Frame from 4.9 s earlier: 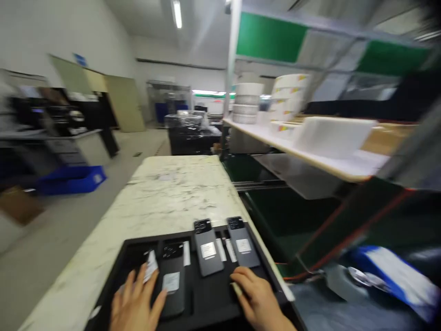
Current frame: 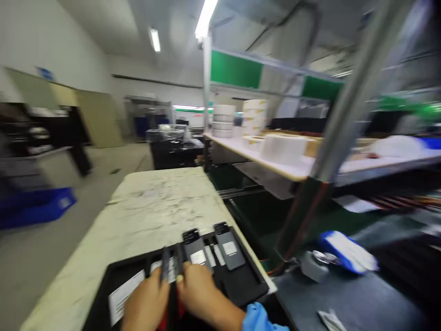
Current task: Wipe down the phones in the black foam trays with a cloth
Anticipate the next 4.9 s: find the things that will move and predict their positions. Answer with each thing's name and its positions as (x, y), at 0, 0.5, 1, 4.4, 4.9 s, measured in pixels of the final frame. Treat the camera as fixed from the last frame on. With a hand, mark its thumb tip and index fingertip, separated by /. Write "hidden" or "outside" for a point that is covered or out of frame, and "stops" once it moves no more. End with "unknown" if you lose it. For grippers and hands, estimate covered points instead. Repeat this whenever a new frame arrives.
dark gray smartphone with white label: (165, 267) (168, 274) (174, 278) (160, 283) (166, 274)
dark gray smartphone with white label: (179, 265) (172, 271) (179, 275) (164, 281) (170, 272)
small white cloth: (332, 321) hidden hidden hidden (109, 321)
left hand: (161, 280)/(163, 280) (166, 274)/(168, 269) (189, 320)/(169, 270) (156, 317)/(145, 291) (155, 320)/(157, 303)
right hand: (179, 276)/(178, 278) (174, 273)/(171, 273) (179, 273)/(173, 265) unknown

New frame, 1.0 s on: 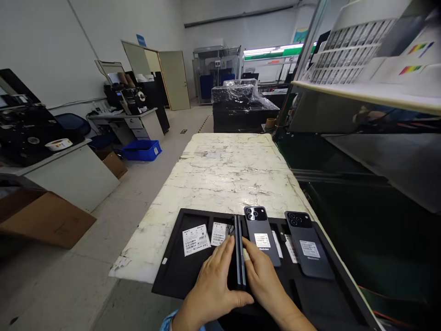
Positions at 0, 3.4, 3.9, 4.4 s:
dark gray smartphone with white label: (237, 250) (224, 249) (229, 243) (228, 241)
dark gray smartphone with white label: (242, 250) (228, 250) (234, 244) (232, 241)
small white cloth: hidden hidden (186, 326) (185, 281)
left hand: (252, 303)/(232, 240) (219, 276)/(211, 250) (218, 278)/(219, 263) (215, 278)/(217, 262)

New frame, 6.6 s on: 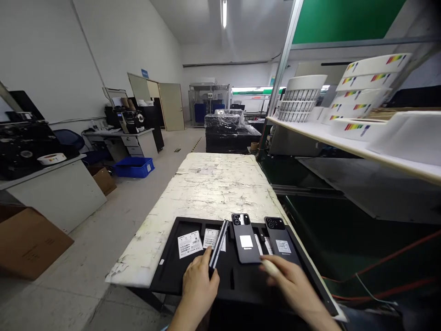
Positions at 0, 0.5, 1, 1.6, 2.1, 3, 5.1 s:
dark gray smartphone with white label: (217, 246) (218, 238) (221, 232) (224, 243) (221, 243) (221, 249) (221, 249)
dark gray smartphone with white label: (220, 246) (222, 239) (226, 230) (229, 242) (226, 243) (225, 249) (224, 249)
left hand: (209, 269)/(209, 249) (214, 261)/(220, 251) (221, 263)/(215, 232) (223, 270)/(217, 240) (229, 260)/(215, 230) (217, 285)/(213, 239) (223, 272)/(215, 251)
right hand: (267, 264)/(262, 262) (214, 240)/(220, 254) (220, 251)/(216, 234) (224, 264)/(221, 239) (223, 265)/(220, 239) (237, 279)/(225, 244) unknown

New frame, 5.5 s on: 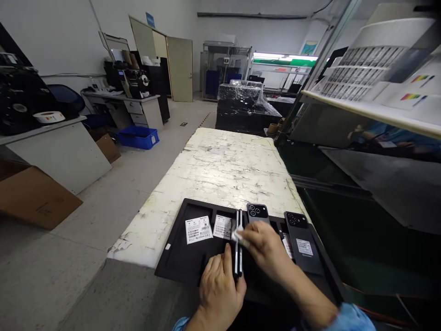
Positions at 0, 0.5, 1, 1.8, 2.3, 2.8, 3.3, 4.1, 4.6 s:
dark gray smartphone with white label: (237, 244) (237, 235) (238, 238) (237, 245) (241, 244) (241, 242) (238, 237) (240, 235) (244, 224)
dark gray smartphone with white label: (241, 244) (241, 235) (242, 238) (241, 246) (245, 245) (245, 243) (241, 238) (245, 235) (250, 222)
small white cloth: (238, 235) (236, 268) (237, 276) (243, 207) hidden hidden hidden hidden hidden
left hand: (236, 269)/(230, 246) (237, 270)/(230, 245) (233, 266)/(228, 245) (234, 266)/(230, 246) (233, 267)/(230, 244) (236, 264)/(234, 234) (242, 267)/(238, 232) (241, 271)/(235, 239) (254, 237)/(236, 206)
right hand: (241, 235)/(236, 234) (243, 264)/(232, 258) (242, 274)/(233, 270) (240, 206)/(240, 212) unknown

